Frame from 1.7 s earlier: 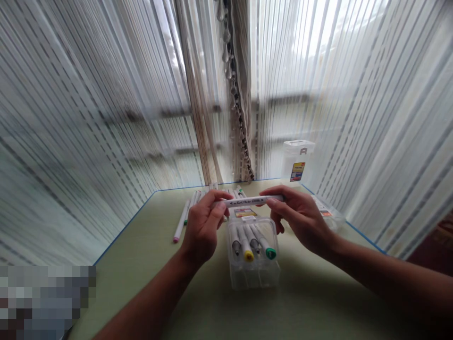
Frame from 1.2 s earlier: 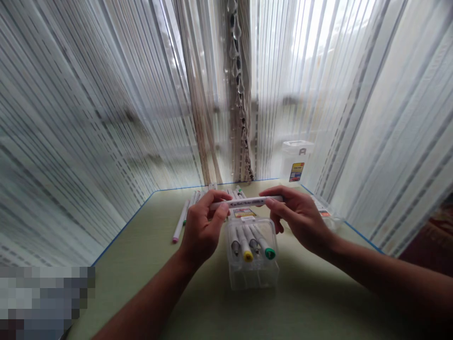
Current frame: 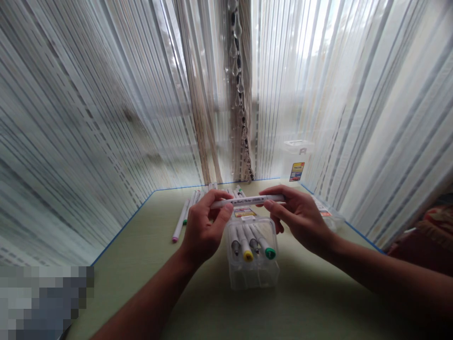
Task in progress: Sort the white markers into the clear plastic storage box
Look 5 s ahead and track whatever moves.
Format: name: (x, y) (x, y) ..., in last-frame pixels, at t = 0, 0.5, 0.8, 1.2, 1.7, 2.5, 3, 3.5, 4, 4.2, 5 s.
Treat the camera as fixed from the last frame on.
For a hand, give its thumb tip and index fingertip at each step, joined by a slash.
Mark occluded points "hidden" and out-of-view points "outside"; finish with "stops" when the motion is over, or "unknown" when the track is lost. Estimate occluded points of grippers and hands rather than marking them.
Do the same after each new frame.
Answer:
left hand: (233, 204)/(233, 203) (234, 204)/(234, 202) (234, 204)/(233, 202) (233, 202)/(232, 201) (226, 196)/(230, 196) (225, 199)/(227, 197) (227, 200)/(227, 196) (226, 199)/(228, 197) (223, 196)/(228, 196) (229, 200)/(228, 198) (234, 202)/(232, 198)
right hand: (264, 203)/(260, 199) (264, 201)/(260, 198) (264, 202)/(261, 198) (265, 200)/(262, 196) (269, 194)/(263, 193) (269, 194)/(263, 192) (269, 193)/(262, 192) (269, 194)/(263, 191) (273, 191)/(266, 191) (268, 197)/(265, 193) (265, 197)/(262, 193)

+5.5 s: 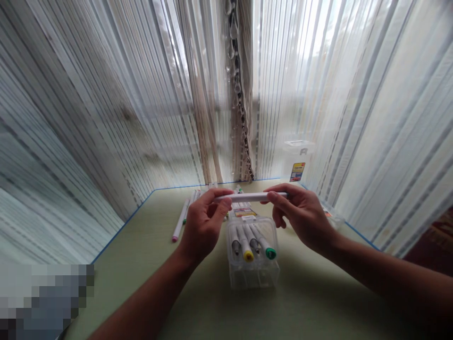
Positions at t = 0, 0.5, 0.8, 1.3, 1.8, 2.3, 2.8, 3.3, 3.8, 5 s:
white marker: (250, 197) (250, 197) (250, 198) (250, 196) (250, 198) (250, 199) (248, 195) (248, 195) (246, 193) (245, 189)
left hand: (231, 200)/(234, 196) (232, 199)/(232, 196) (233, 199)/(234, 198) (234, 200)/(234, 198) (235, 200)/(234, 200) (232, 198)/(231, 202) (227, 193)/(228, 196) (231, 196)/(230, 195) (224, 195)/(228, 191) (216, 192)/(218, 187)
right hand: (268, 194)/(264, 195) (268, 196)/(264, 194) (268, 195)/(264, 197) (269, 194)/(264, 194) (266, 197)/(264, 196) (266, 198)/(264, 199) (265, 198)/(264, 192) (269, 189)/(267, 199) (270, 189)/(266, 190) (276, 186)/(270, 187)

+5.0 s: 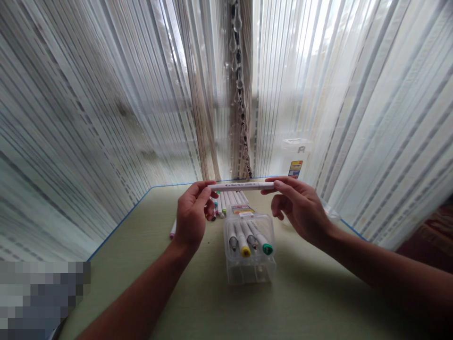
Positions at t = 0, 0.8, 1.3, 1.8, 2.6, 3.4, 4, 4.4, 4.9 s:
right hand: (274, 183)/(268, 184) (275, 184)/(268, 183) (271, 184)/(265, 185) (268, 186)/(264, 185) (269, 185)/(264, 185) (268, 186)/(263, 187) (270, 184)/(265, 191) (267, 189)/(263, 187) (265, 191)/(263, 186)

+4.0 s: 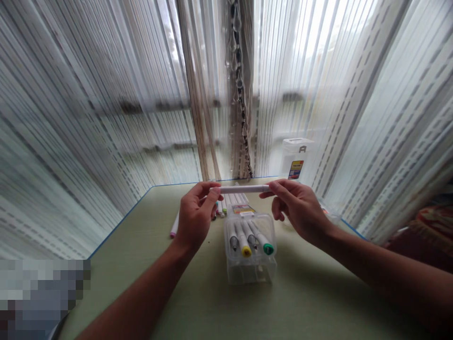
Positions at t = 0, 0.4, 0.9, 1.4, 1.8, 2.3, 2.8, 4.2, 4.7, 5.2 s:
left hand: (222, 189)/(221, 189) (221, 189)/(221, 188) (222, 192)/(221, 188) (223, 191)/(224, 191) (224, 191)/(225, 191) (229, 194)/(228, 192) (227, 189)/(224, 202) (221, 191)/(223, 187) (225, 198)/(224, 188) (230, 198)/(227, 187)

